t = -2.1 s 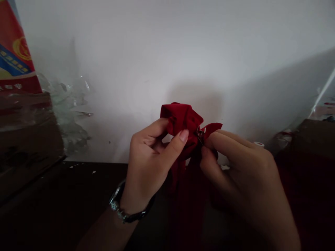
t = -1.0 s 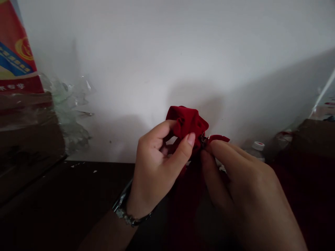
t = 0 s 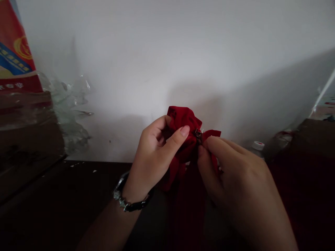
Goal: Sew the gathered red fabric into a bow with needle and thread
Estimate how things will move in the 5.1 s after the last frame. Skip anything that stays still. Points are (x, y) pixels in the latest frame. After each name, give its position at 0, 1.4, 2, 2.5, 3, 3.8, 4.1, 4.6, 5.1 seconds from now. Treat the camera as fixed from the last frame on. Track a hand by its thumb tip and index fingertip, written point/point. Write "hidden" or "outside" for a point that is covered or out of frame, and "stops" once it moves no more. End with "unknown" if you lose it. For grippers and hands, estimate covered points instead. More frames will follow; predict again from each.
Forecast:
red fabric bow with metal clip: (188, 135) (189, 133) (190, 135) (187, 145) (189, 151) (190, 141) (195, 139) (196, 141) (186, 133)
left hand: (190, 127)/(189, 128) (193, 146)/(192, 111) (188, 157)/(201, 129) (188, 167)/(197, 133) (190, 163)/(192, 136) (188, 146)/(190, 131) (187, 146)/(191, 151) (184, 149)/(194, 150) (187, 141)/(185, 123)
right hand: (203, 151)/(210, 171) (198, 148)/(204, 157) (196, 148)/(198, 151) (196, 165)/(216, 143) (199, 151)/(205, 149) (189, 155)/(201, 139) (189, 153)/(198, 150) (193, 155)/(196, 152) (195, 122)/(195, 127)

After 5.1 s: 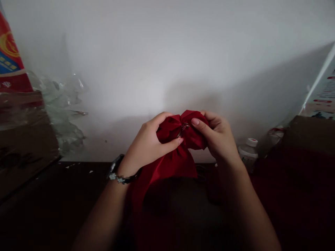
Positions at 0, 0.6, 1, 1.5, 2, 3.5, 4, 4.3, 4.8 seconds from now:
red fabric bow with metal clip: (182, 132) (188, 139) (190, 144) (188, 140) (186, 137) (195, 156) (205, 151) (208, 153) (214, 159)
left hand: (183, 139)/(180, 122) (185, 150)/(185, 126) (187, 157)/(188, 134) (189, 147)/(188, 131) (188, 136)/(183, 125) (195, 165)/(196, 142) (210, 156)/(206, 135) (211, 156)/(208, 137) (216, 184)/(208, 136)
right hand: (190, 121)/(190, 126) (221, 115)/(202, 123) (198, 138)/(201, 135) unknown

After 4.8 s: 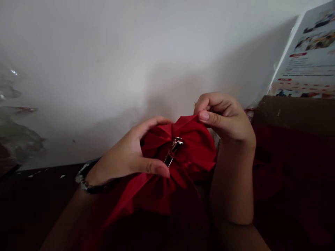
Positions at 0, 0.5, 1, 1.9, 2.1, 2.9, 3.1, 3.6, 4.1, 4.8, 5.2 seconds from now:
red fabric bow with metal clip: (175, 147) (169, 142) (147, 166) (153, 156) (152, 152) (154, 155) (155, 171) (156, 171) (159, 174) (144, 148) (158, 160)
sewing needle with red thread: hidden hidden (180, 125) (186, 118) (187, 118) (192, 122) (213, 102) (232, 83) (199, 97) hidden hidden
left hand: (171, 175)/(173, 123) (169, 155)/(170, 123) (133, 167)/(153, 160) (150, 163)/(164, 140) (151, 154)/(164, 133) (148, 166)/(165, 134) (145, 184)/(168, 151) (147, 187)/(167, 155) (144, 180)/(162, 168) (128, 170)/(153, 188) (142, 175)/(152, 169)
right hand: (198, 114)/(203, 122) (185, 102)/(193, 113) (179, 134)/(181, 126) (184, 118)/(191, 123) unknown

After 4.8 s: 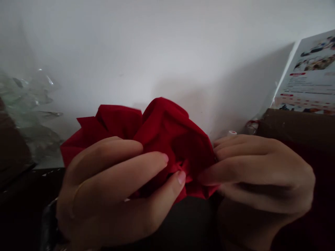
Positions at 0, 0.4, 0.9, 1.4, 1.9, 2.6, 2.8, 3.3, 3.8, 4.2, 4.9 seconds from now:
red fabric bow with metal clip: (170, 152) (182, 163) (180, 154) (180, 166) (160, 174) (168, 201) (166, 206) (165, 207) (164, 206) (163, 201) (161, 201)
left hand: (157, 169)/(181, 184) (166, 175)/(178, 169) (179, 157)/(182, 139) (182, 180)/(180, 150) (160, 186)/(165, 162) (169, 216)/(172, 192) (169, 223)/(171, 199) (167, 227)/(167, 201) (168, 231)/(165, 206) (165, 209)/(165, 193) (161, 192)/(164, 192)
right hand: (214, 184)/(205, 194) (206, 195)/(203, 198) (201, 143)/(191, 147) (197, 172)/(200, 166) (170, 166)/(168, 166) (172, 191)/(171, 190) (172, 197)/(169, 193) (175, 199)/(173, 194) (171, 228)/(168, 210) (168, 222)/(171, 208) (161, 219)/(167, 207)

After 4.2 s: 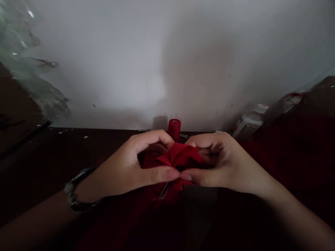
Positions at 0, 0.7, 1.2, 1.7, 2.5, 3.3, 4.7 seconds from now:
red fabric bow with metal clip: (175, 164) (173, 164) (174, 160) (180, 169) (176, 173) (175, 156) (177, 176)
left hand: (177, 172)/(178, 157) (173, 155)/(176, 156) (180, 176)/(181, 149) (179, 183)/(184, 161) (179, 183)/(181, 172) (174, 173)/(182, 142) (170, 192)/(177, 164)
right hand: (182, 185)/(186, 172) (173, 181)/(180, 170) (178, 170)/(185, 155) (186, 172)/(187, 162) (183, 178)/(187, 171) (181, 160)/(187, 152) (197, 149)/(193, 142)

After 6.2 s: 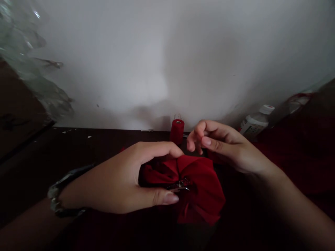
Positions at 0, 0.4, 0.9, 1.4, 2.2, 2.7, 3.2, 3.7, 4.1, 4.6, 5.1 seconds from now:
red fabric bow with metal clip: (183, 182) (180, 167) (180, 184) (179, 183) (183, 184) (183, 176) (179, 146) (180, 122) (181, 128) (180, 129) (180, 131)
sewing needle with red thread: (201, 139) (202, 167) (197, 166) (210, 178) hidden hidden hidden hidden hidden hidden hidden
left hand: (178, 203)/(184, 173) (178, 178)/(177, 163) (174, 207)/(187, 179) (174, 206)/(180, 179) (174, 207)/(182, 175) (180, 188)/(182, 165) (176, 149)/(176, 135) (174, 119)/(181, 107) (169, 127)/(181, 122) (172, 125)/(176, 123) (173, 126)/(176, 126)
right hand: (203, 139)/(206, 144) (201, 172)/(207, 173) (193, 167)/(201, 170) (206, 180)/(215, 185) (191, 173)/(194, 172) (190, 163)/(192, 166) (186, 143)/(186, 142) (188, 115)/(188, 114) (189, 127)/(193, 124) (189, 126)/(192, 125) (190, 130)/(194, 129)

